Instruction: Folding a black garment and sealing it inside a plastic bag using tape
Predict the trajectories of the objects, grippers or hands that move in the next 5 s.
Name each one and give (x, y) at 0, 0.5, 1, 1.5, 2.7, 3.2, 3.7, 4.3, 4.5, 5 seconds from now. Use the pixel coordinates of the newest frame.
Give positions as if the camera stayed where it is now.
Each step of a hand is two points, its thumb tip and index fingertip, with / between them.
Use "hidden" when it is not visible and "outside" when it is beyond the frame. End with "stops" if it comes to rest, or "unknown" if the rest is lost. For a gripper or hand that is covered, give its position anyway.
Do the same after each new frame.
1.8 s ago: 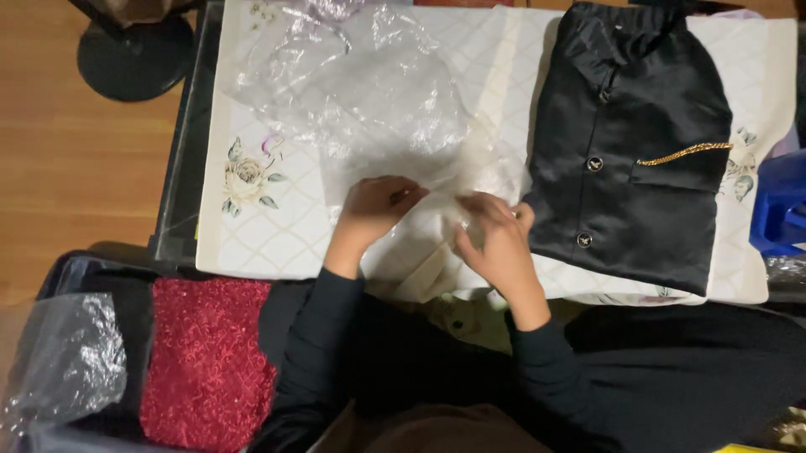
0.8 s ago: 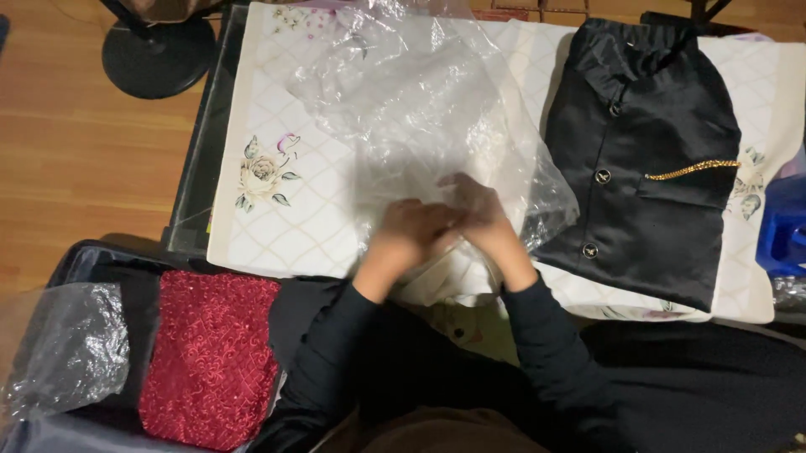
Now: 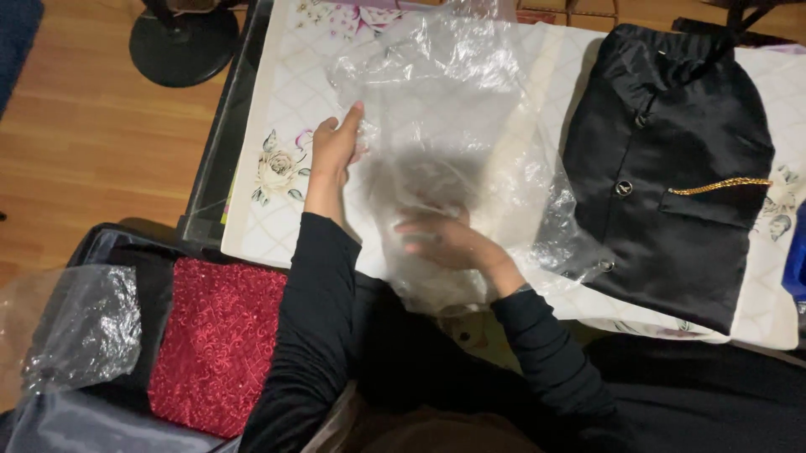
clear plastic bag: (453, 151) (425, 159) (431, 154) (425, 134) (455, 122) (450, 122) (455, 131) (385, 118) (390, 130) (432, 139)
left hand: (357, 104)/(333, 122) (285, 101)/(299, 103) (291, 90)/(283, 111) (345, 105)/(276, 88) (448, 231)/(453, 228) (462, 205)/(465, 163) (438, 163)/(385, 109) (451, 165)/(412, 132) (475, 181)/(452, 149) (546, 242)/(537, 200)
right hand: (403, 246)/(397, 230) (417, 274)/(404, 256) (405, 326)/(405, 259) (434, 243)/(420, 231) (453, 213)/(455, 192) (535, 162)/(518, 137) (559, 159)/(535, 125) (479, 169)/(469, 145) (465, 192)/(461, 167) (546, 241)/(547, 207)

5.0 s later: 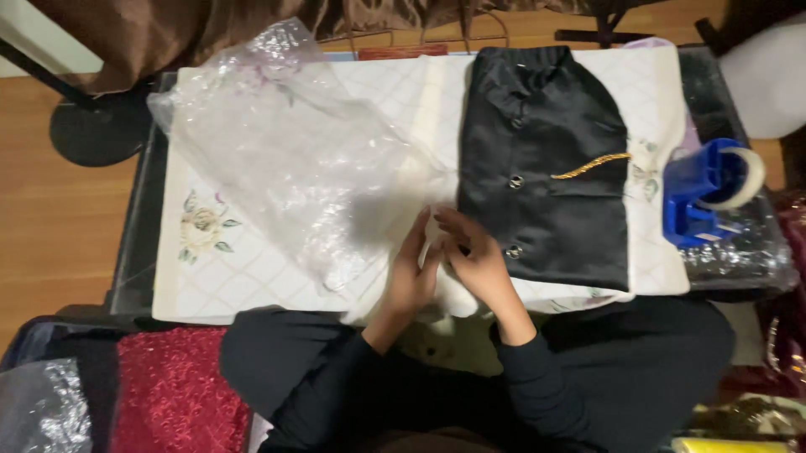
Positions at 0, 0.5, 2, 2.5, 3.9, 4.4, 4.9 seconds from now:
black satin garment with gold chain: (544, 170) (546, 170) (542, 163) (540, 154) (579, 196) (560, 202) (532, 219)
left hand: (438, 241)/(428, 206) (530, 267)/(529, 254) (535, 225)/(522, 229) (535, 218)/(522, 215) (516, 210)/(494, 195) (488, 207)/(461, 176) (460, 208)/(441, 162)
right hand: (445, 241)/(441, 212) (542, 258)/(538, 199) (557, 274)/(557, 280) (622, 243)/(565, 296) (604, 231)/(593, 229) (567, 251)/(537, 255) (502, 346)/(483, 335)

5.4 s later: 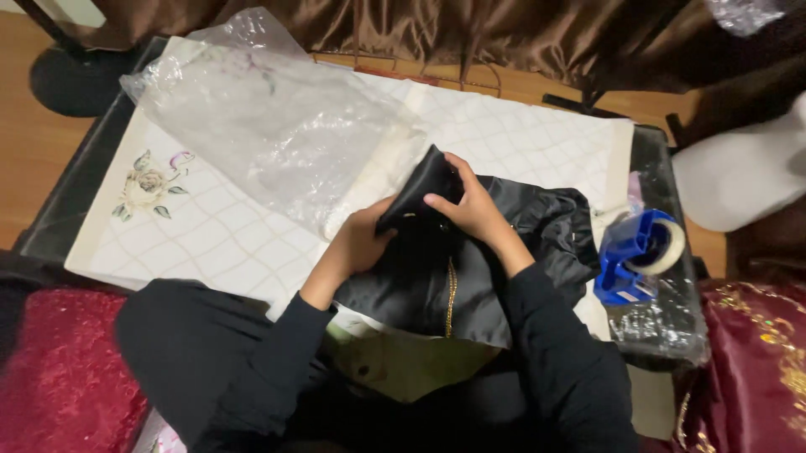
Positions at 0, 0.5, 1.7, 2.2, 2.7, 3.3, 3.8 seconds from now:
clear plastic bag: (277, 123) (289, 117) (308, 151) (273, 130) (291, 155) (292, 151) (301, 152)
black satin garment with gold chain: (466, 252) (466, 246) (486, 245) (481, 228) (474, 222) (472, 219) (477, 226)
left hand: (397, 235)/(407, 193) (366, 197)/(345, 186) (420, 208)/(405, 187) (434, 228)/(433, 222) (377, 265)/(367, 270) (394, 276)/(380, 293) (453, 307)/(472, 263)
right hand: (424, 202)/(441, 153) (441, 175)/(444, 168) (443, 197)/(453, 195) (431, 208)/(434, 163) (410, 286)/(418, 244) (393, 279)/(400, 249) (481, 251)/(503, 221)

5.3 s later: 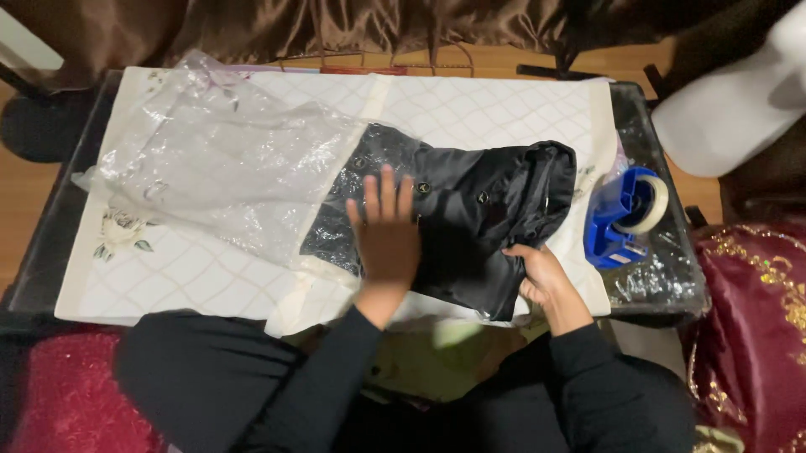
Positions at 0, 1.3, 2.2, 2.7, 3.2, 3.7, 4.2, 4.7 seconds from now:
clear plastic bag: (246, 166) (245, 149) (223, 167) (230, 173) (268, 172) (278, 165) (251, 176) (263, 166)
black satin garment with gold chain: (447, 220) (399, 199) (350, 192) (305, 184) (263, 175) (236, 157) (215, 163) (208, 141)
left hand: (406, 215)/(411, 180) (383, 249)/(360, 237) (383, 265)/(376, 260) (379, 254)/(375, 249) (420, 271)/(417, 264) (431, 287)/(428, 285) (393, 292)/(387, 297) (244, 185)/(214, 170)
right hand: (508, 252)/(514, 239) (442, 238)/(430, 228) (397, 236)/(388, 229) (364, 215)/(352, 217) (303, 196)/(316, 205) (282, 178)/(290, 183) (292, 175)/(287, 183) (365, 163)/(349, 169)

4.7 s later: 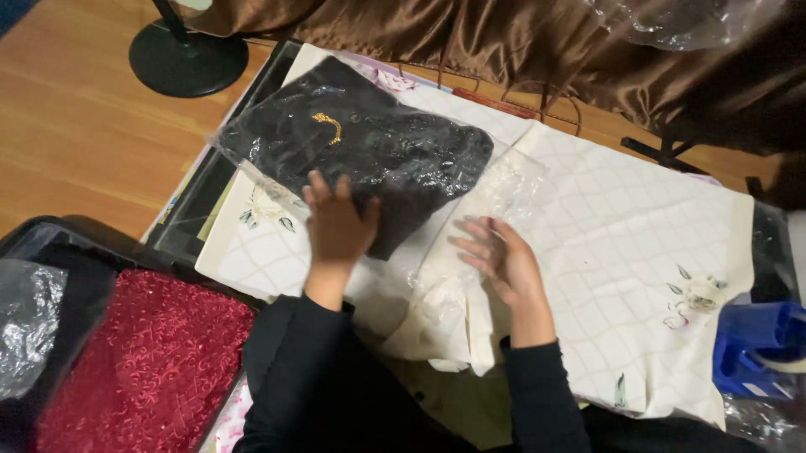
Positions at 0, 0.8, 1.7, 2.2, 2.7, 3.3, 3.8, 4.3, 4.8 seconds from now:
clear plastic bag: (384, 182) (462, 225) (448, 217) (450, 217) (442, 217) stops
black satin garment with gold chain: (359, 151) (440, 198) (432, 194) (435, 194) (431, 199) (429, 196) (432, 200) (427, 191) (431, 191)
left hand: (378, 203)/(352, 179) (424, 239)/(412, 233) (476, 307)/(488, 278) (488, 295)/(479, 285) (442, 228)/(431, 195) (436, 227)/(427, 193) (408, 190)/(395, 157) (469, 265)/(475, 245) (473, 267)/(482, 243)
right hand: (509, 219)/(486, 218) (589, 290)/(581, 301) (490, 271)/(500, 248) (456, 185)/(475, 158) (464, 202)/(492, 181) (490, 230)/(523, 210) (436, 250)/(459, 224) (465, 269)/(489, 240) (509, 286)/(538, 268)

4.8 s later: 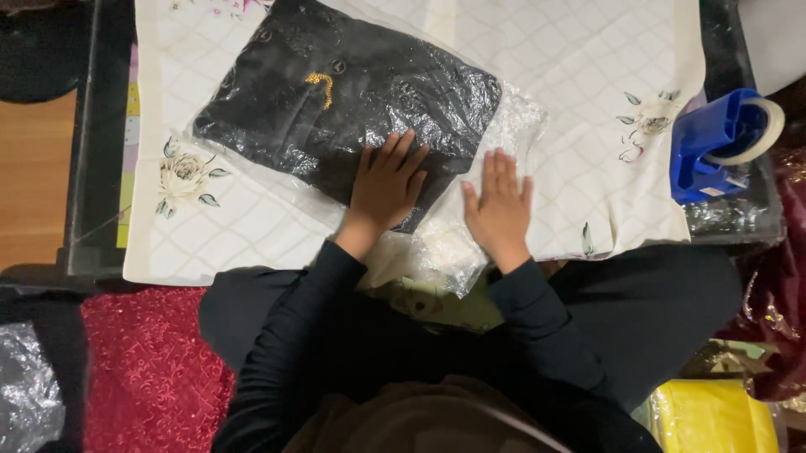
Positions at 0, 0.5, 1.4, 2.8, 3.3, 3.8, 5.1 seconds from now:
clear plastic bag: (371, 132) (371, 132) (370, 130) (366, 125) (388, 113) (402, 115) (412, 142)
black satin garment with gold chain: (353, 107) (351, 108) (350, 107) (349, 107) (366, 104) (379, 109) (389, 139)
left hand: (424, 175)/(427, 146) (423, 175)/(427, 147) (422, 176)/(426, 148) (400, 226)/(418, 191) (412, 226)/(429, 167) (411, 188)/(432, 150) (423, 199)/(447, 167)
right hand: (465, 184)/(491, 154) (547, 188)/(539, 171) (525, 167)/(521, 164) (411, 286)/(410, 227) (480, 217)/(471, 200) (471, 209)/(498, 155) (542, 169)/(583, 124)

